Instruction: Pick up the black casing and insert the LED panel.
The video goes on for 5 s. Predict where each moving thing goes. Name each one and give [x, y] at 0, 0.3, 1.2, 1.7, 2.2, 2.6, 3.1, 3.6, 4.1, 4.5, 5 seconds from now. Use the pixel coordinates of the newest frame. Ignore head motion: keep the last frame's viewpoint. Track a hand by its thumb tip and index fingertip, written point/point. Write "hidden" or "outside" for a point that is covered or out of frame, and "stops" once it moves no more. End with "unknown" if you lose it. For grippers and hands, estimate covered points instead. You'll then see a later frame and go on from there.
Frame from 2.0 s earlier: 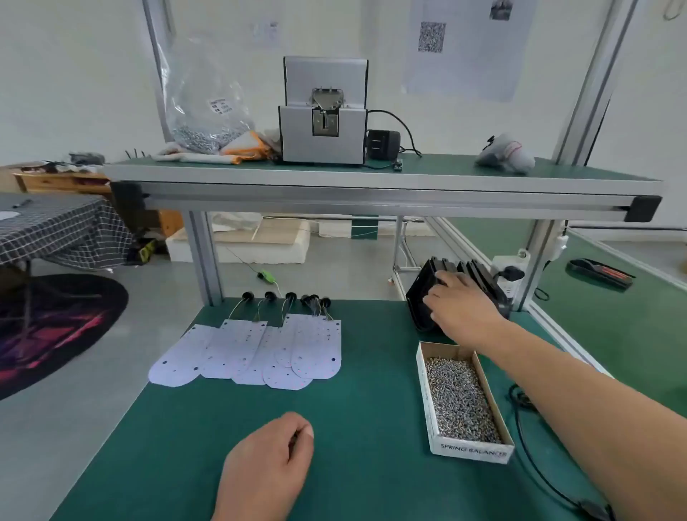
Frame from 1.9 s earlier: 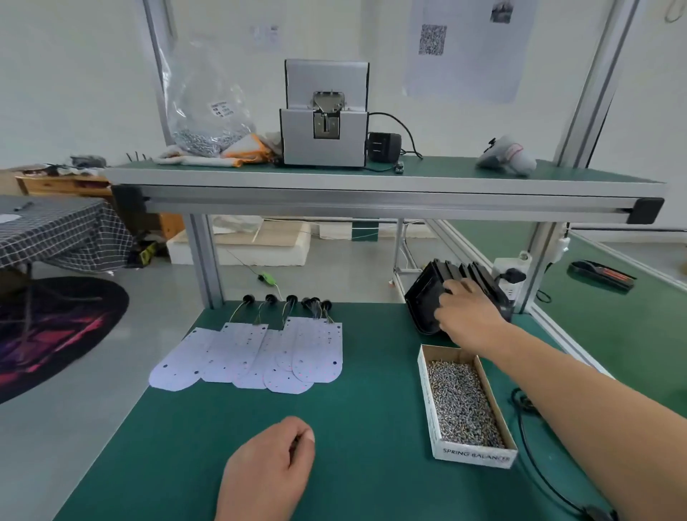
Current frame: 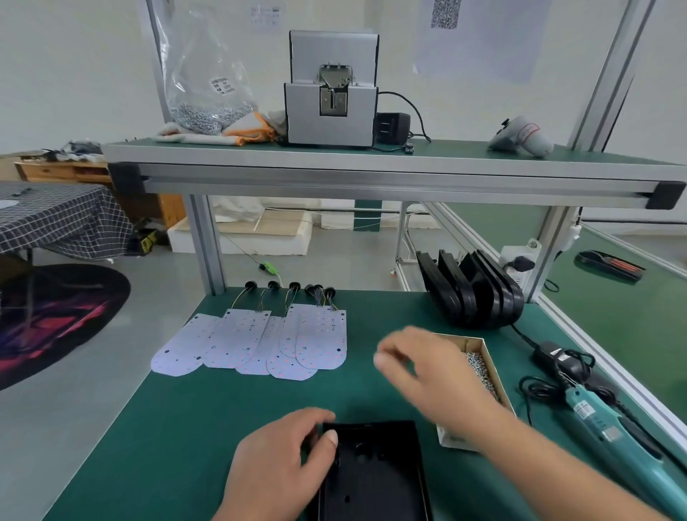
black plastic casing: hidden [373, 448] [362, 424] [368, 472] outside stops
white LED panel with cable: [321, 338] [321, 338] [345, 336] [360, 331] [406, 387] [484, 473] [440, 364] [409, 394] [348, 467] [347, 494] [332, 476]

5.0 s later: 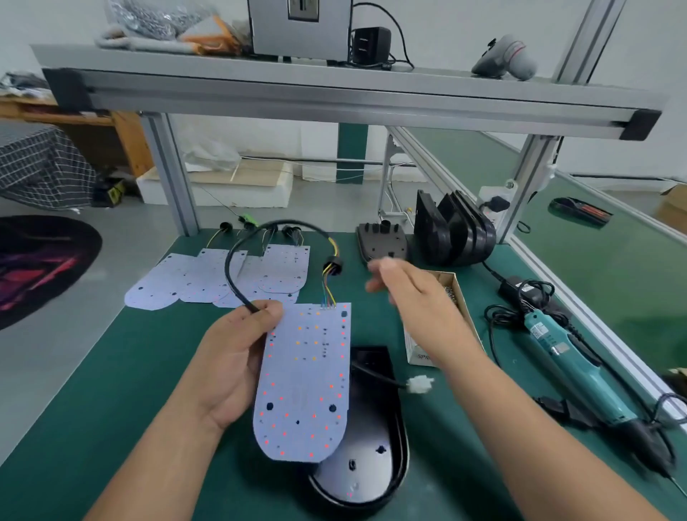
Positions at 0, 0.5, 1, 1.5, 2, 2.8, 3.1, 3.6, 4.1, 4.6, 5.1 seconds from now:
black plastic casing: [365, 432] [365, 432] [365, 432] [365, 432] [365, 432] [370, 432] [370, 422] [381, 422] [386, 429] [379, 381] [302, 319]
white LED panel with cable: [304, 381] [306, 369] [304, 347] [305, 368] [311, 372] [318, 405] [314, 396] [316, 394] [330, 397] [303, 387] [244, 336]
left hand: [284, 311]/[285, 318] [282, 311]/[310, 311] [271, 313]/[303, 307] [282, 326]/[298, 311] [287, 336]/[309, 329] [311, 357]/[325, 355] [309, 348]/[318, 346] [305, 348]/[323, 347] [316, 352]/[335, 342] [293, 335]/[319, 320] [227, 301]/[255, 290]
right hand: [383, 260]/[367, 277] [369, 318]/[369, 332] [377, 295]/[366, 305] [370, 298]/[367, 317] [359, 311]/[358, 327] [358, 317]/[368, 328] [364, 324]/[369, 319] [346, 349]/[346, 352] [353, 352]/[337, 344] [359, 341]/[344, 323] [390, 369]/[387, 374]

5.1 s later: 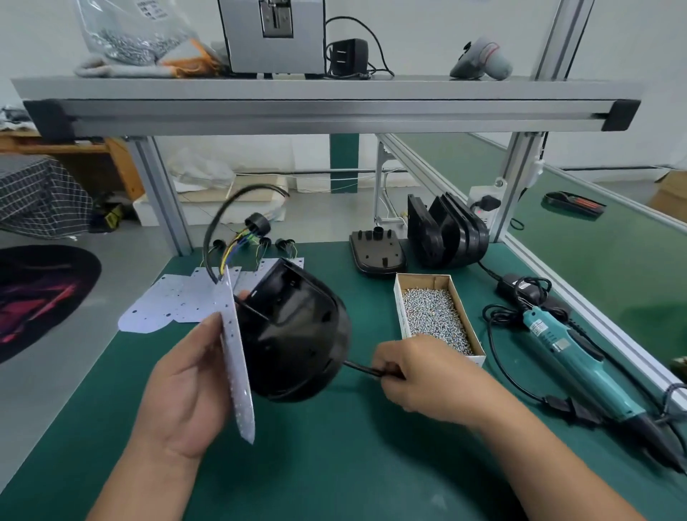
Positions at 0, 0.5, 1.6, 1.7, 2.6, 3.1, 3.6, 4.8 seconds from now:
black plastic casing: [292, 333] [329, 351] [367, 385] [380, 389] [323, 333] [332, 340] [346, 353] [336, 355]
white LED panel with cable: [236, 354] [273, 370] [315, 392] [324, 396] [344, 405] [366, 406] [405, 398] [402, 413]
left hand: [218, 319]/[245, 307] [258, 327]/[285, 314] [302, 347]/[305, 338] [308, 346]/[313, 342] [339, 358]/[326, 326] [292, 355]/[289, 300] [316, 333]/[319, 336] [284, 311]/[310, 338]
right hand: [389, 379]/[386, 384] [376, 362]/[382, 377] [443, 290]/[451, 268] [401, 307]/[402, 278] [343, 314]/[355, 277] [372, 298]/[374, 286] [371, 294]/[371, 267] [325, 316]/[323, 306]

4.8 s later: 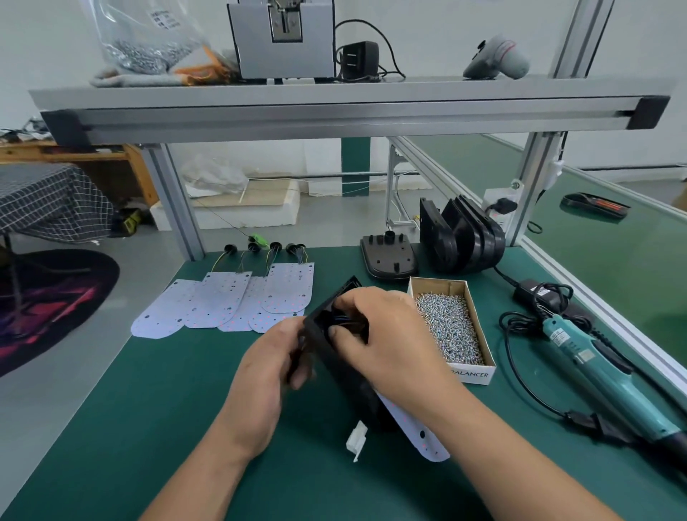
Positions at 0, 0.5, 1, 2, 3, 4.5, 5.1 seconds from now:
black plastic casing: [346, 365] [341, 350] [342, 350] [348, 356] [351, 350] [334, 342] [360, 325]
white LED panel with cable: [414, 428] [407, 422] [407, 420] [410, 413] [408, 408] [362, 391] [362, 361]
left hand: [293, 319]/[320, 347] [309, 333]/[321, 327] [316, 341]/[330, 321] [331, 355]/[328, 314] [341, 367]/[330, 317] [298, 331]/[291, 305] [338, 363]/[324, 384]
right hand: [334, 324]/[332, 314] [337, 324]/[321, 315] [339, 322]/[337, 319] [346, 324]/[332, 325] [337, 325]/[337, 332] [361, 309]/[367, 330] [395, 296]/[387, 308]

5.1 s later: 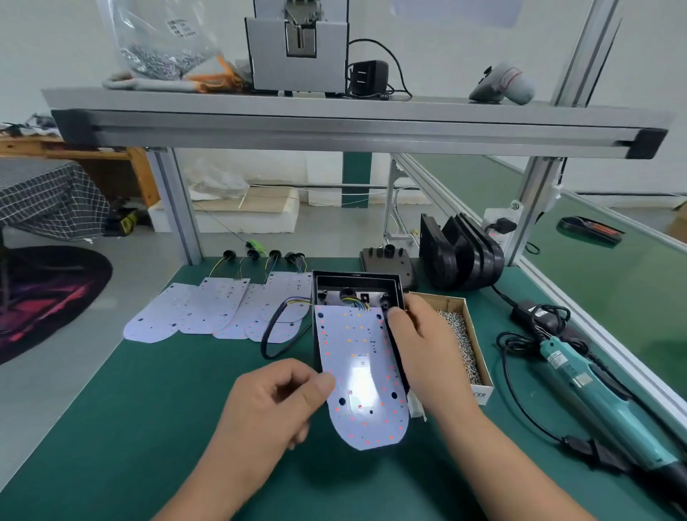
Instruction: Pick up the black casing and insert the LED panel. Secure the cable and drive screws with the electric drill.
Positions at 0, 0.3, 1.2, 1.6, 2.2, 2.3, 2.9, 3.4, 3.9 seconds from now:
black plastic casing: [360, 338] [365, 339] [347, 354] [313, 342] [319, 369] [319, 371] [329, 362] [348, 361] [337, 351]
white LED panel with cable: [361, 376] [353, 368] [344, 403] [317, 387] [325, 360] [326, 351] [329, 359] [348, 361] [336, 351]
left hand: [337, 378]/[321, 399] [316, 379]/[317, 382] [311, 358]/[323, 346] [278, 338]/[297, 350] [275, 340]/[313, 349] [276, 339]/[315, 344] [312, 364]/[327, 349] [348, 415]/[336, 337] [327, 398]/[317, 336]
right hand: [396, 311]/[387, 322] [403, 302]/[384, 311] [386, 320]/[367, 323] [321, 475]/[321, 345] [341, 391]/[312, 375] [357, 377]/[326, 355] [333, 400]/[316, 383] [372, 358]/[370, 343] [359, 369]/[362, 352]

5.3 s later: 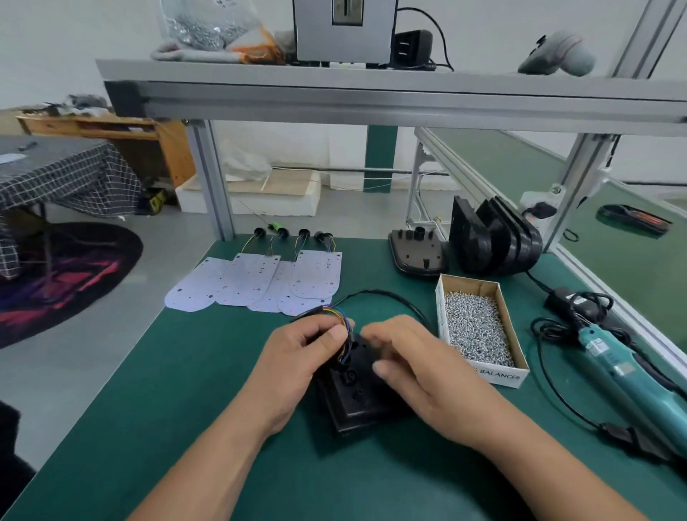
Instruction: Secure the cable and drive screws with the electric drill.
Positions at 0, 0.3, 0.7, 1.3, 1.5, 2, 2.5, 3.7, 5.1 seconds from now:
black plastic casing: [360, 387] [364, 381] [361, 378] [365, 383] [366, 386] [372, 389] [379, 392] [357, 363] [350, 351]
left hand: [345, 329]/[355, 332] [332, 344]/[350, 322] [332, 341]/[337, 313] [369, 356]/[369, 330] [372, 356]/[368, 334] [352, 355]/[364, 345] [356, 359]/[366, 354] [334, 336]/[347, 316] [341, 328]/[345, 310]
right hand: [376, 362]/[360, 332] [365, 339]/[330, 316] [358, 367]/[380, 343] [367, 335]/[372, 337] [365, 343]/[367, 337] [391, 340]/[380, 340] [396, 346]/[382, 346] [360, 338]/[363, 313] [380, 343]/[367, 319]

